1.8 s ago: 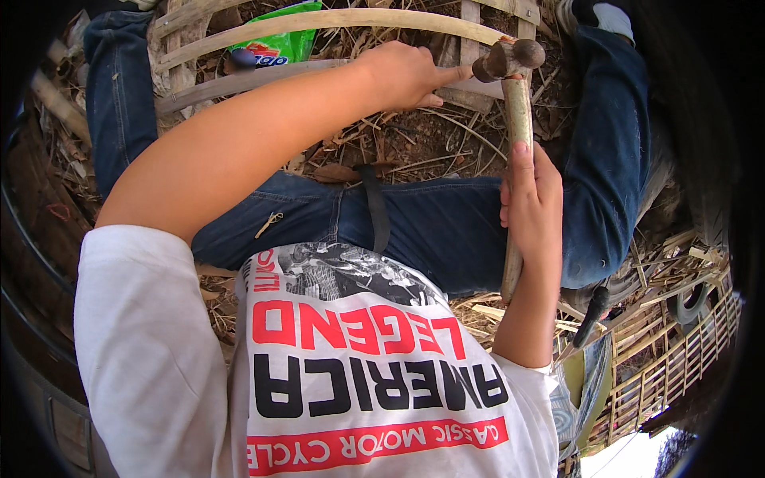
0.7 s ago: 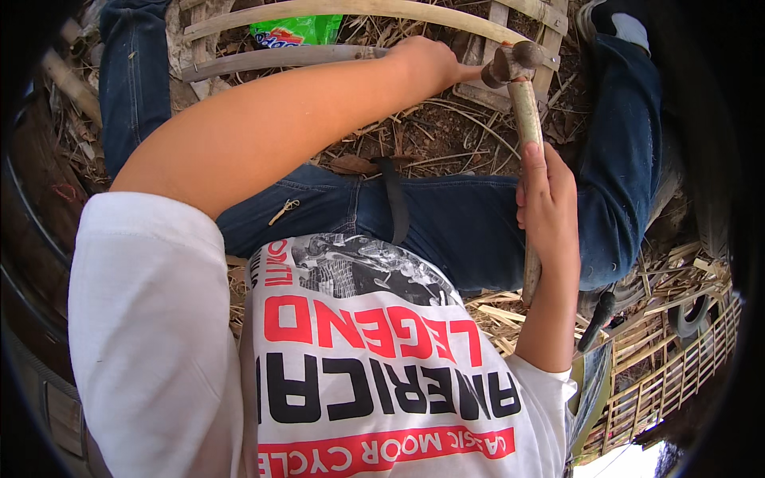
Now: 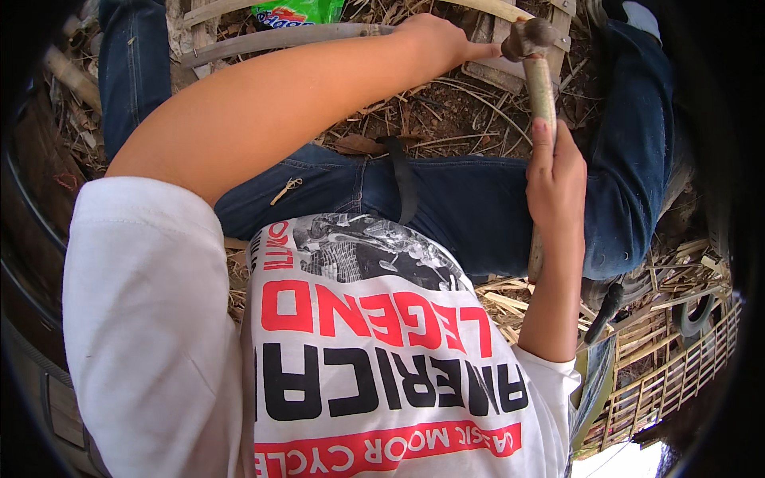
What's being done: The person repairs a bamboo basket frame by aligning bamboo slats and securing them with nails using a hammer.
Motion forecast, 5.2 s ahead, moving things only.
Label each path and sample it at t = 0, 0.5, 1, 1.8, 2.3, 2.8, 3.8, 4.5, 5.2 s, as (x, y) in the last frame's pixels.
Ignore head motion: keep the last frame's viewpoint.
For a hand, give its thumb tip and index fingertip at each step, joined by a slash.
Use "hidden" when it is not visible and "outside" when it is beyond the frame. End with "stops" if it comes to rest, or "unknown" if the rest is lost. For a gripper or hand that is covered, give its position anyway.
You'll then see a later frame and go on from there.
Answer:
wooden-handled hammer: (544, 117) (548, 116) (540, 116) (538, 117) (537, 123) (588, 142) (574, 148) (560, 139) (550, 120)
slatted bamboo frame: (371, 14) (370, 17) (368, 15) (375, 7) outside outside outside outside outside
left hand: (443, 49)/(506, 55) (443, 54)/(501, 57) (454, 49)/(507, 57) (451, 52)/(505, 54) (446, 50)/(499, 49) (455, 47)/(515, 54) (483, 65)/(501, 26) (471, 81)/(462, 26) (441, 61)/(462, 37)
right hand: (549, 127)/(542, 156) (547, 126)/(544, 152) (541, 130)/(542, 155) (539, 126)/(541, 150) (537, 128)/(540, 153) (585, 149)/(565, 177) (564, 144)/(551, 167) (553, 140)/(539, 160) (542, 122)/(543, 145)

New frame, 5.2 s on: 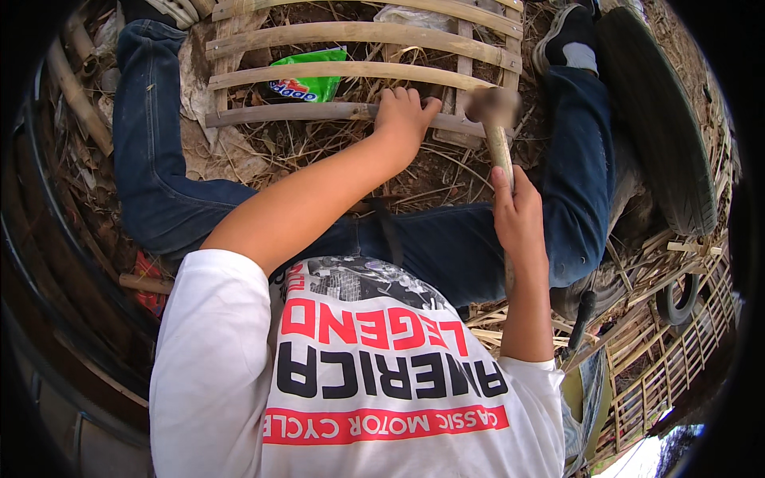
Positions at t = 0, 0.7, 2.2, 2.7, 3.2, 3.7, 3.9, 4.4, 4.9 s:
slatted bamboo frame: (365, 29) (371, 31) (369, 37) (369, 41) (375, 55) (381, 59) (378, 60) (380, 55) (386, 57)
left hand: (410, 126)/(426, 103) (430, 133)/(469, 101) (442, 137)/(463, 101) (446, 135)/(457, 110) (447, 132)/(446, 114) (466, 124)/(447, 106) (452, 131)/(452, 108) (452, 133)/(454, 104) (473, 119)/(452, 107)

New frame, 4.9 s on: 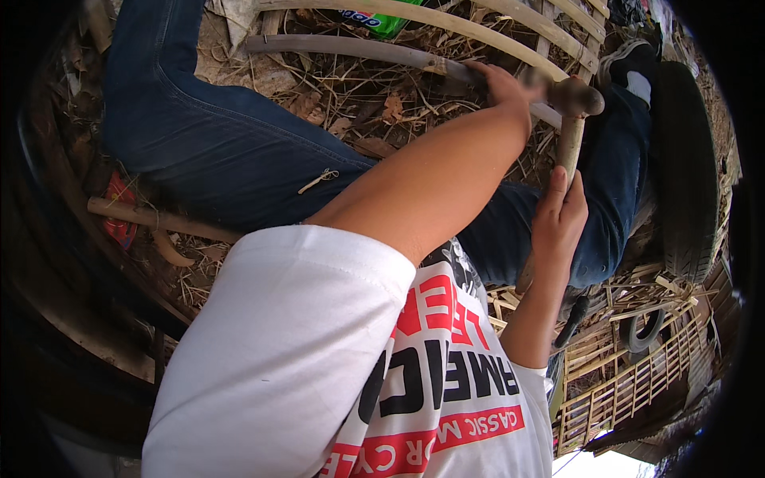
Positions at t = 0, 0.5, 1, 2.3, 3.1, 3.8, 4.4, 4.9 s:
wooden-handled hammer: (565, 165) (562, 169) (563, 167) (582, 180) (579, 176) (577, 174) (552, 161) (551, 159)
slatted bamboo frame: (448, 10) (448, 11) (446, 9) outside outside outside outside outside
left hand: (522, 98)/(500, 79) (501, 95)/(497, 73) (523, 97)/(499, 71) (514, 110)/(531, 71) (511, 108)/(525, 69) (513, 111)/(524, 70) (487, 118)/(481, 75) (470, 86)/(480, 70)
right hand: (553, 154)/(549, 173) (552, 161)/(545, 178) (561, 159)/(553, 177) (581, 178)/(561, 196) unknown

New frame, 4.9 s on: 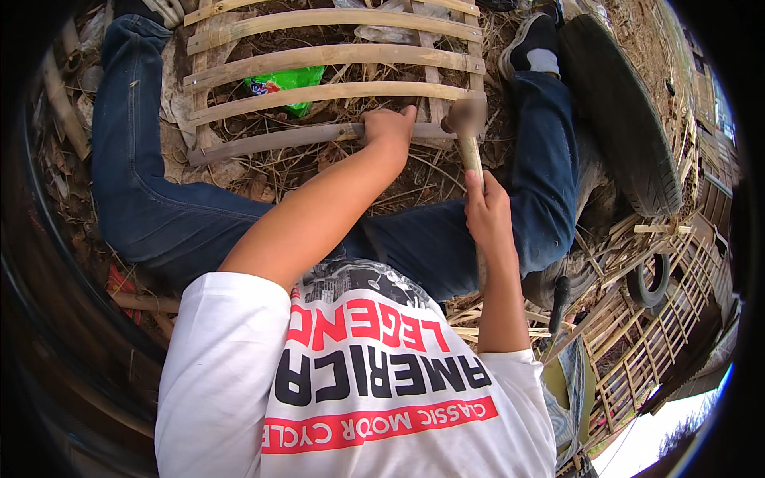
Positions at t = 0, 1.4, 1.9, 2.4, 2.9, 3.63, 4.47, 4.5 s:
wooden-handled hammer: (473, 171) (465, 174) (460, 167) (464, 166) (466, 174) (461, 171) (525, 202) (529, 204)
slatted bamboo frame: (341, 36) (343, 49) (343, 56) (347, 57) (350, 48) (353, 72) (336, 46) (341, 43)
left hand: (393, 131)/(399, 114) (404, 126)/(407, 112) (403, 129)/(407, 112) (403, 127)/(406, 113) (406, 128)/(409, 111) stops
right hand: (470, 172)/(471, 192) (465, 168)/(472, 185) (461, 166)/(471, 182) (455, 167)/(465, 185) (463, 172)/(470, 188) (463, 171)/(470, 184) (525, 205)/(508, 225) (528, 206)/(511, 226)

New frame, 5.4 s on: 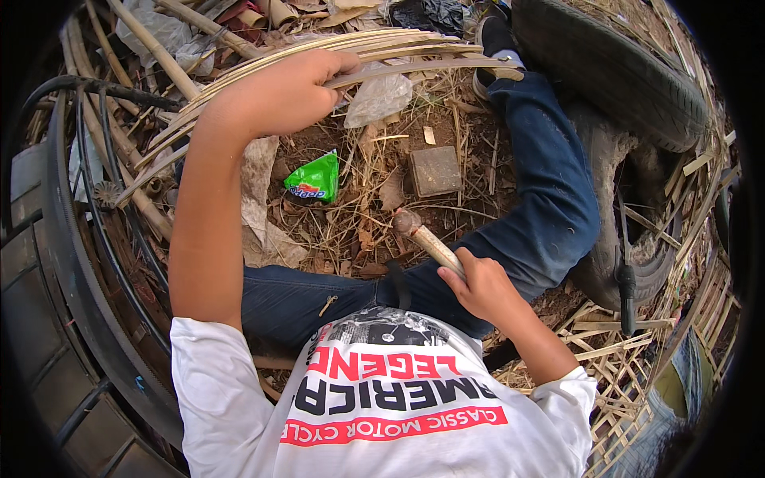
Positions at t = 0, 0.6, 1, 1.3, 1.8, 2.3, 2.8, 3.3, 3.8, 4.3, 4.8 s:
wooden-handled hammer: (440, 251) (407, 233) (401, 227) stops
slatted bamboo frame: (323, 50) (301, 81) (290, 29) outside outside outside outside hidden outside outside (306, 105)
left hand: (333, 98)/(350, 72) (323, 150)/(334, 132) (348, 71)/(333, 48) outside unknown
right hand: (439, 271)/(460, 269) (379, 230)/(391, 218) (394, 150)/(402, 146) (396, 105)/(398, 105) (379, 54)/(410, 28) (416, 21)/outside (483, 28)/(491, 15) outside unknown

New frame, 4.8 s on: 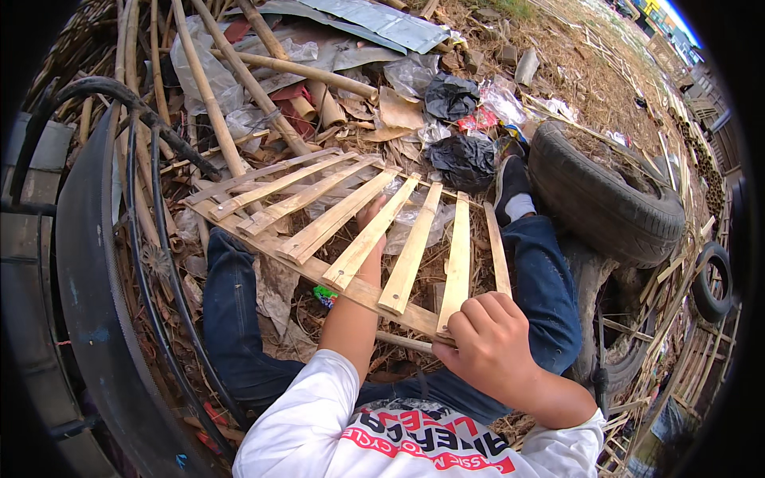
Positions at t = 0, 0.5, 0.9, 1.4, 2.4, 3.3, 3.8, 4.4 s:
slatted bamboo frame: (365, 233) (362, 250) (373, 254) (384, 257) (373, 226) (384, 233) (382, 233) (378, 236)
left hand: (390, 191)/(385, 184) (380, 269)/(390, 253) (315, 294)/(368, 269) (324, 299)/(374, 279) (321, 272)/(370, 251) (374, 318)/(379, 308) (371, 318)/(374, 308) (368, 322)/(370, 309)
right hand: (447, 346)/(463, 336) (426, 374)/(435, 350) (411, 370)/(422, 347) (465, 296)/(469, 299) (457, 257)/(458, 271) (466, 268)/(465, 277) (463, 308)/(466, 300) (460, 307)/(468, 299)

